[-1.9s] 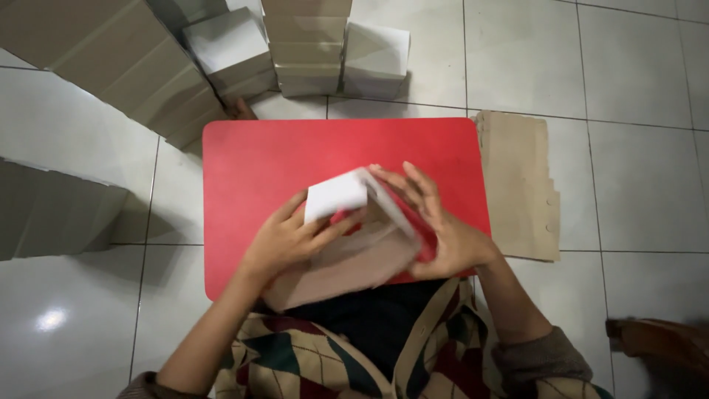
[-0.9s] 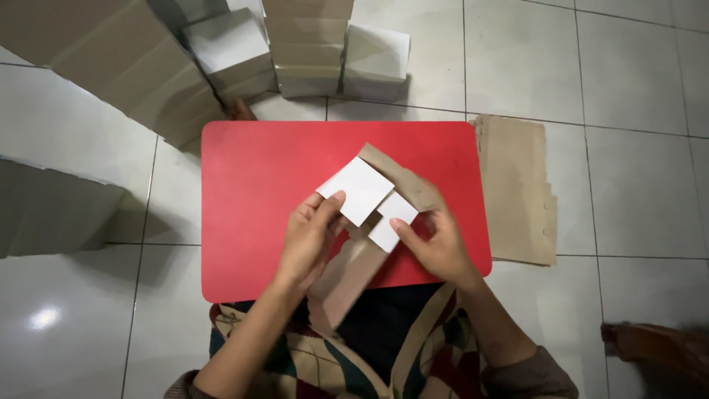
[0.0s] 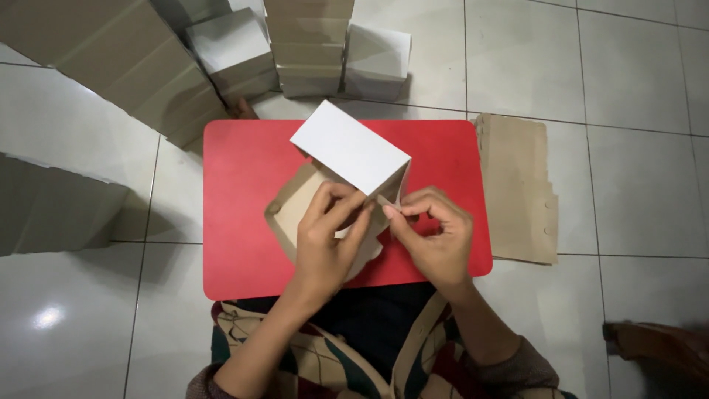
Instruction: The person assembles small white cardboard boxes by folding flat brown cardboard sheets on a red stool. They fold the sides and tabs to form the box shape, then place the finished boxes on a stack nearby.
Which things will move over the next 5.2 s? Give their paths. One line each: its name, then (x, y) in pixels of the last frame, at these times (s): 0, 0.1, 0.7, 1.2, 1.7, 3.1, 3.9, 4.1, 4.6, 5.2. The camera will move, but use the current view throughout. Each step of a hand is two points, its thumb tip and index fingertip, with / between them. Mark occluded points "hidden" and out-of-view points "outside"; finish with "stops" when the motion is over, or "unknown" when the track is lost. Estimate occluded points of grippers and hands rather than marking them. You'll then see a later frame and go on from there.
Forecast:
white cardboard box: (341, 177) (340, 180) (333, 185) (347, 181) (340, 201) (318, 195) (320, 192) (322, 189) (320, 189) (348, 153)
left hand: (372, 205)/(373, 189) (370, 207)/(371, 191) (368, 214)/(372, 193) (373, 233)/(371, 188) (373, 253)/(365, 196) (357, 218)/(356, 216) (360, 216)/(360, 215) (360, 215)/(360, 214) (362, 213)/(360, 215) (362, 235)/(370, 194)
right hand: (380, 210)/(396, 217) (382, 209)/(396, 216) (377, 204)/(387, 211) (372, 206)/(412, 174) (361, 217)/(410, 157) (377, 214)/(379, 213) (376, 212)/(375, 211) (376, 211)/(376, 211) (373, 211)/(373, 208) (402, 200)/(397, 194)

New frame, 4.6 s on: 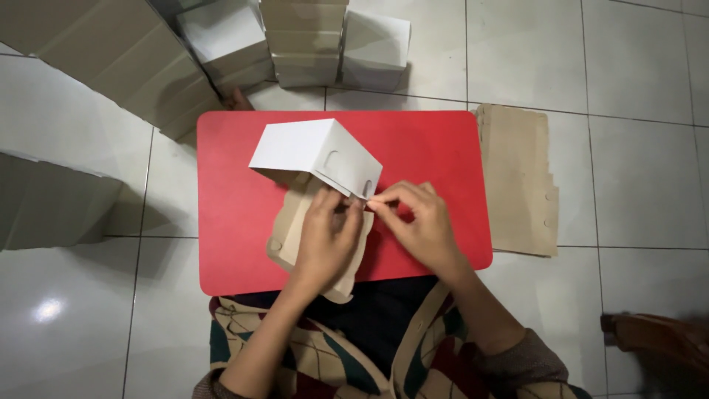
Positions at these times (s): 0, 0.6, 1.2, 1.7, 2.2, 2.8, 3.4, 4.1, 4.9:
white cardboard box: (317, 182) (346, 145) (347, 137) (353, 140) (370, 159) (371, 166) (376, 160) (375, 178) (390, 229)
left hand: (360, 207)/(358, 208) (360, 228)/(368, 187) (289, 202)/(299, 192) (317, 202)/(316, 193) (329, 232)/(356, 222) (356, 234)/(382, 201) (360, 231)/(375, 184) (370, 241)/(378, 199) (387, 187)/(413, 167)
right hand: (371, 204)/(371, 201) (401, 192)/(396, 186) (328, 218)/(326, 206) (333, 214)/(338, 211) (363, 235)/(366, 231) (388, 234)/(387, 234) (392, 224)/(394, 225) (410, 211)/(417, 204) (418, 209)/(431, 166)

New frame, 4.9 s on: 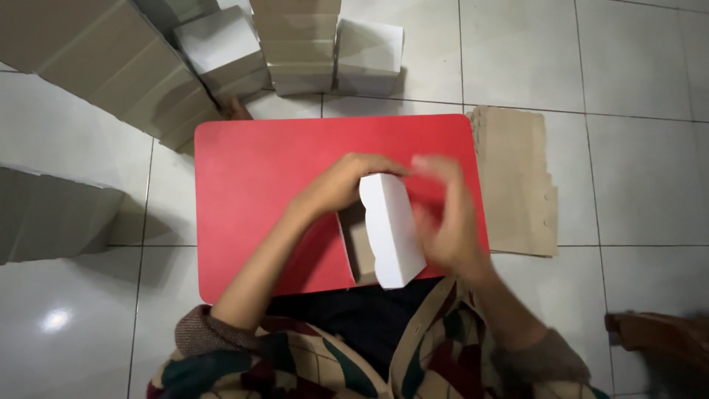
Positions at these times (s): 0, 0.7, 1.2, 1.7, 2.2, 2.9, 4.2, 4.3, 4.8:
white cardboard box: (382, 231) (365, 197) (368, 204) (363, 203) (364, 202) (418, 102) (373, 31) stops
left hand: (380, 189)/(404, 169) (304, 207)/(323, 177) (345, 250)/(364, 179) (347, 245)/(377, 192) (373, 222)/(376, 191) (395, 144)/(371, 98) (413, 87)/(437, 41) (463, 111)/(482, 83) (497, 248)/(505, 214)
right hand: (407, 209)/(419, 166) (407, 231)/(412, 184) (386, 243)/(409, 197) (386, 237)/(398, 199) (398, 199)/(407, 168) (459, 121)/(463, 110) (512, 95)/(549, 78) (535, 146)/(574, 128) (540, 243)/(555, 244)

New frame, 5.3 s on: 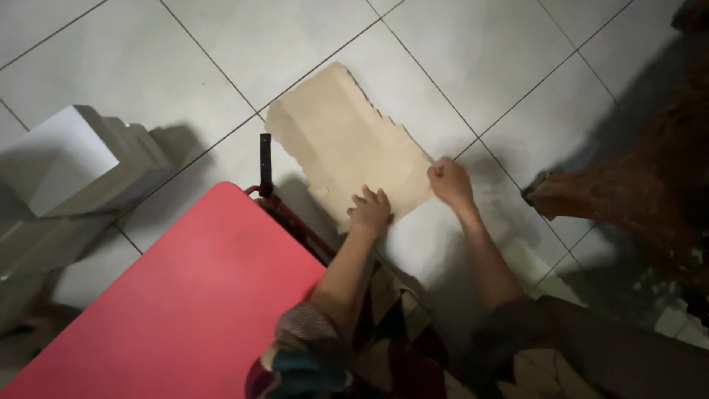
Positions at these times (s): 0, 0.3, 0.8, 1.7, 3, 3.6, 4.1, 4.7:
foldable cardboard box sheet: (346, 146) (347, 132) (186, 237) (165, 352) (176, 380) (193, 355) (185, 366) (191, 366)
left hand: (387, 218)/(378, 194) (360, 156)/(362, 156) (177, 341)/(186, 305) outside outside (175, 385)/(129, 373) (188, 394)/(146, 370) (195, 386)/(133, 356)
right hand: (432, 169)/(434, 173) (455, 113)/(443, 113) (361, 223)/(361, 220) (259, 368)/(255, 334) (222, 343)/(228, 301) (216, 335)/(196, 311) (190, 330)/(115, 318) (175, 356)/(154, 331)

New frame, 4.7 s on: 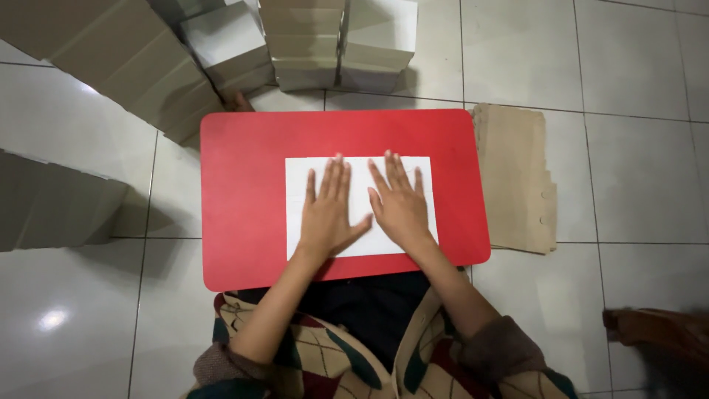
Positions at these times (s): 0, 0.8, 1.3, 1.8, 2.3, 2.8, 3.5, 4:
foldable cardboard box sheet: (361, 206) (359, 175) (366, 212) (337, 201) (330, 199) (329, 197) (341, 175) (337, 180)
left hand: (368, 217)/(348, 165) (385, 192)/(379, 165) (417, 208)/(400, 204) (411, 202)/(392, 199) (385, 204)/(390, 194) (386, 210)/(389, 194) (368, 249)/(361, 199) (321, 287)/(324, 262)
right hand: (373, 187)/(370, 162) (423, 148)/(431, 147) (422, 197)/(427, 202) (416, 201)/(420, 202) (396, 208)/(406, 210) (385, 203)/(391, 206) (443, 161)/(459, 140) (403, 196)/(443, 164)

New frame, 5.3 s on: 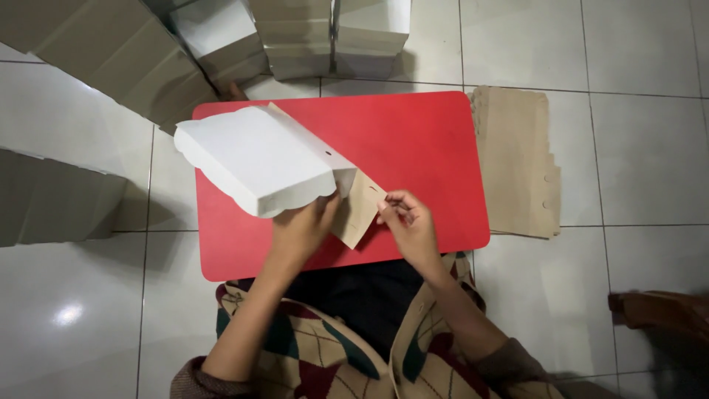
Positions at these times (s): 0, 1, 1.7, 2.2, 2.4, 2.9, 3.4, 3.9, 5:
foldable cardboard box sheet: (282, 166) (286, 168) (305, 184) (328, 175) (308, 172) (298, 180) (299, 177) (299, 177) (326, 185)
left hand: (342, 190)/(328, 200) (335, 190)/(322, 193) (348, 194)/(339, 184) (377, 242)/(348, 197) (341, 235)/(333, 199) (342, 201)/(340, 179) (351, 183)/(346, 171) (349, 184)/(341, 176) (380, 211)/(352, 166)
right hand: (379, 207)/(382, 199) (355, 194)/(362, 194) (353, 188)/(366, 171) (369, 186)/(405, 131) (342, 201)/(371, 143) (341, 211)/(357, 178) (362, 191)/(364, 189) (360, 190)/(360, 192) (355, 213)/(405, 149)

